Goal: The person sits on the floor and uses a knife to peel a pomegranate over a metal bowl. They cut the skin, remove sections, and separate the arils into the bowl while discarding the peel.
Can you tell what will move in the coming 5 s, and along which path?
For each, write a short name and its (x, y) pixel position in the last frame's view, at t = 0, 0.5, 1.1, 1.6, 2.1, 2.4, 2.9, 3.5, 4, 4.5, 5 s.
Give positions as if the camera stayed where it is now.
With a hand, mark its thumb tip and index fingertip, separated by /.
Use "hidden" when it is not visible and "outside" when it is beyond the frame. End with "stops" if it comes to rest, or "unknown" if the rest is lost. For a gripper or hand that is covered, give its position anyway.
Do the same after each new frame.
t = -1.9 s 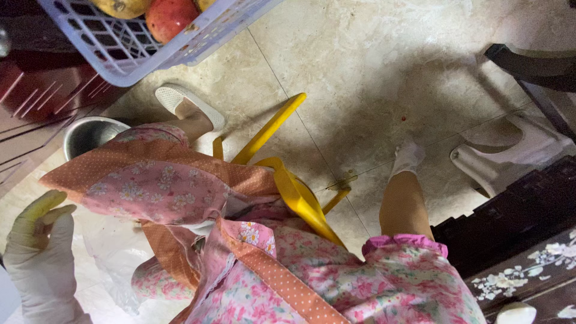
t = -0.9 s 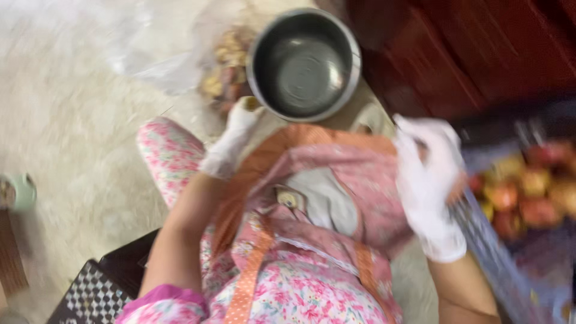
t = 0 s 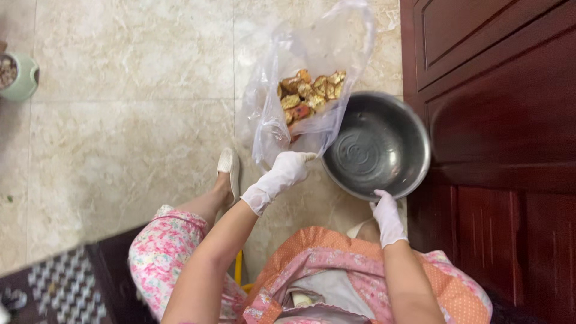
large metal bowl: (375, 146) (409, 117) (392, 112) (396, 119) (370, 118) (380, 129) (399, 128) (390, 130) (386, 120) (399, 148) (390, 143)
clear plastic bag of peels: (304, 95) (284, 170) (278, 203) (281, 220) (289, 224) (303, 229) stops
red plastic bucket: hidden hidden hidden hidden hidden (16, 118) (16, 118) (246, 73) (381, 204) (404, 223) (442, 254)
left hand: (306, 168)/(314, 156) (306, 268)/(307, 262) (319, 168)/(318, 165) (337, 247)/(339, 240) (331, 250)/(330, 219) (331, 230)/(327, 208) (295, 185)/(283, 176) (251, 125)/(246, 119) (325, 179)/(326, 171) (331, 179)/(332, 171) (305, 197)/(291, 164)
right hand: (378, 186)/(378, 186) (414, 188)/(412, 182) (385, 208)/(387, 193) (389, 200)/(386, 193) (385, 195)/(378, 192) (391, 194)/(386, 192) (405, 217)/(400, 207) (413, 218)/(406, 212) (414, 174)/(410, 176) (409, 207)/(411, 209) (379, 214)/(389, 204)

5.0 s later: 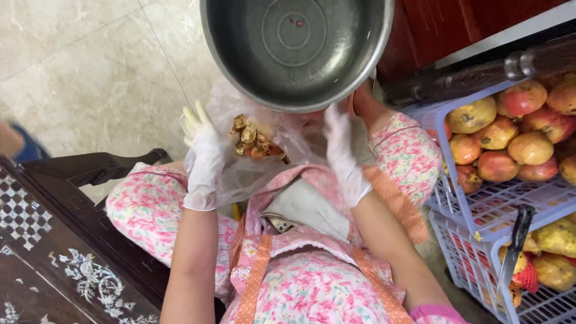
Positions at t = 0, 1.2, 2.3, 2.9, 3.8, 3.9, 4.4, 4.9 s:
large metal bowl: (297, 31) (300, 40) (269, 41) (229, 56) (220, 53) stops
clear plastic bag of peels: (255, 144) (260, 150) (256, 163) stops
yellow-orange pomegranate: (530, 148) (530, 148) (530, 148) (530, 148) (495, 140) (500, 138) (374, 133) (237, 137)
left hand: (235, 134)/(201, 106) (285, 158)/(289, 149) (260, 120)/(260, 114) (278, 158)/(266, 133) (358, 159)/(365, 121) (387, 171)/(393, 126) (351, 112)/(373, 122) (229, 128)/(250, 116)
right hand: (315, 119)/(329, 104) (368, 96)/(384, 79) (334, 83)/(336, 80) (299, 83)/(307, 79) (470, 138)/(528, 128) (469, 134)/(516, 127) (532, 219)/(499, 186) (515, 225)/(506, 206)

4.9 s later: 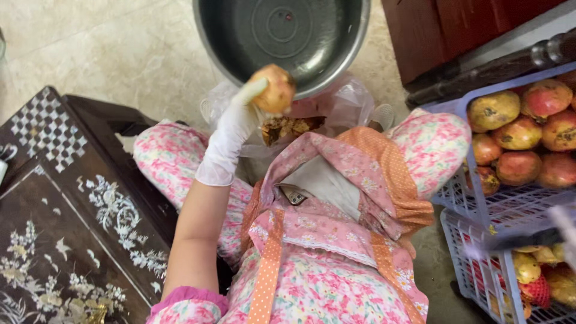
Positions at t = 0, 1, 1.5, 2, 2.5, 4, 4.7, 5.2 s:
yellow-orange pomegranate: (272, 89) (268, 90) (254, 63) (250, 81) (256, 62) (269, 55) (270, 67) (271, 69)
black-handled knife: (527, 238) (325, 27) (303, 82) (320, 91) (306, 89) (315, 88) (305, 82) (304, 74)
left hand: (264, 82)/(284, 77) (266, 82)/(291, 88) (258, 69)/(260, 50) (263, 83)/(258, 62) (279, 82)/(257, 41) (283, 73)/(266, 38) (254, 58)/(284, 64) (273, 65)/(273, 54)
right hand: (534, 226)/(527, 205) (317, 54)/(316, 32) (310, 92)/(289, 48) (311, 76)/(304, 55) (285, 80)/(280, 53) (297, 73)/(295, 53) (303, 89)/(299, 63) (300, 85)/(296, 62)

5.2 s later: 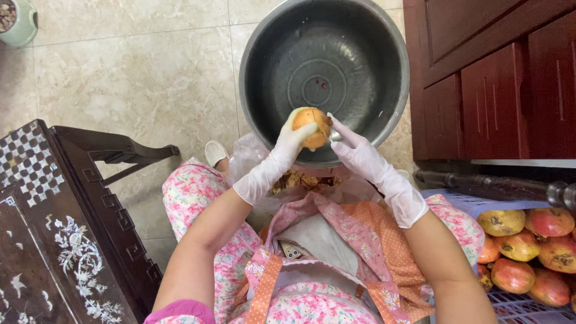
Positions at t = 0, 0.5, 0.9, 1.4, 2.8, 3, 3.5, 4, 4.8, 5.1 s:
black-handled knife: (340, 140) (348, 162) (349, 160) (346, 172) (352, 160) (355, 160) (346, 164) (348, 163) (347, 162) (351, 160)
pomegranate crown cap: hidden hidden hidden (330, 111) (324, 116) (330, 118) (326, 123) (332, 120) (333, 120) (335, 117)
left hand: (312, 123)/(313, 110) (303, 114)/(322, 123) (306, 112)/(324, 121) (310, 113)/(323, 115) (326, 106)/(327, 112) (322, 106)/(328, 110) (326, 112)/(331, 112) (322, 113)/(329, 105) (325, 115)/(330, 116) (320, 113)/(326, 111)
right hand: (332, 146)/(332, 121) (333, 137)/(328, 122) (337, 134)/(327, 119) (342, 121)/(333, 128) (347, 119)/(331, 117) (352, 115)/(343, 130) (343, 118)/(334, 132) (350, 116)/(340, 129) (351, 115)/(343, 133) (353, 113)/(344, 132)

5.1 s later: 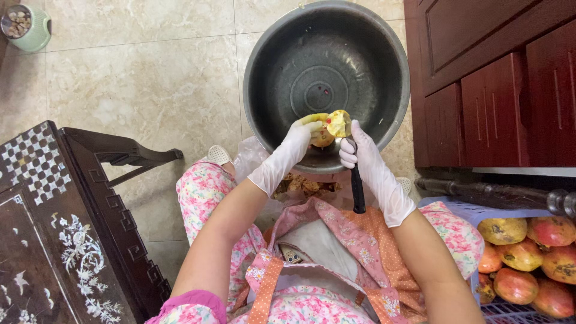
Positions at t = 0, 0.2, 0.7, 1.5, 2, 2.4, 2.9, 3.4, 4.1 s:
yellow-orange pomegranate: (322, 136) (322, 136) (322, 136) (308, 103) (340, 132) (375, 114) (371, 115) (373, 118) (368, 125)
black-handled knife: (354, 166) (350, 167) hidden hidden (362, 165) (382, 154) (381, 153) (379, 162) (377, 162)
pomegranate crown cap: (338, 123) (334, 127) (312, 165) hidden hidden hidden hidden hidden hidden
left hand: (323, 119)/(329, 118) (327, 121)/(329, 122) (316, 127)/(318, 106) (294, 88)/(315, 95) (327, 106)/(336, 121) (316, 135)/(323, 136) (316, 132)/(319, 130) (317, 125)/(313, 121) (290, 184)/(290, 182)
right hand: (356, 120)/(347, 138) (353, 125)/(340, 135) (320, 164)/(316, 153) (309, 179)/(321, 152) (355, 124)/(345, 126) (400, 108)/(368, 119) (398, 106)/(366, 118) (401, 107)/(370, 116) (396, 113)/(369, 121)

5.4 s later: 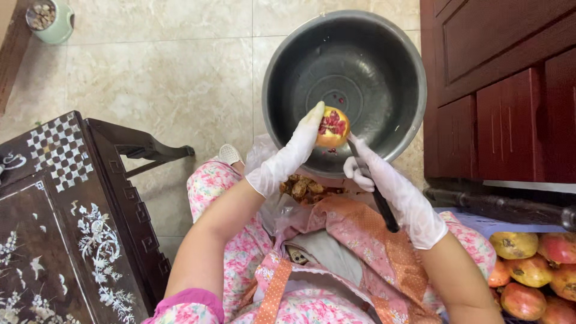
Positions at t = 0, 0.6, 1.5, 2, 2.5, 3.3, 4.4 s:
black-handled knife: (369, 178) (363, 178) (361, 179) (358, 154) (358, 153) (365, 181) (360, 177)
left hand: (323, 106)/(336, 109) (343, 120)/(337, 101) (339, 117)/(330, 102) (333, 113)/(333, 103) (317, 103)/(331, 108) (330, 109)/(332, 106) (340, 116)/(332, 96)
right hand: (360, 143)/(344, 151) (346, 145)/(340, 133) (347, 149)/(342, 129) (345, 148)/(348, 123) (346, 147)/(348, 122) (344, 147)/(346, 123) (348, 145)/(341, 126)

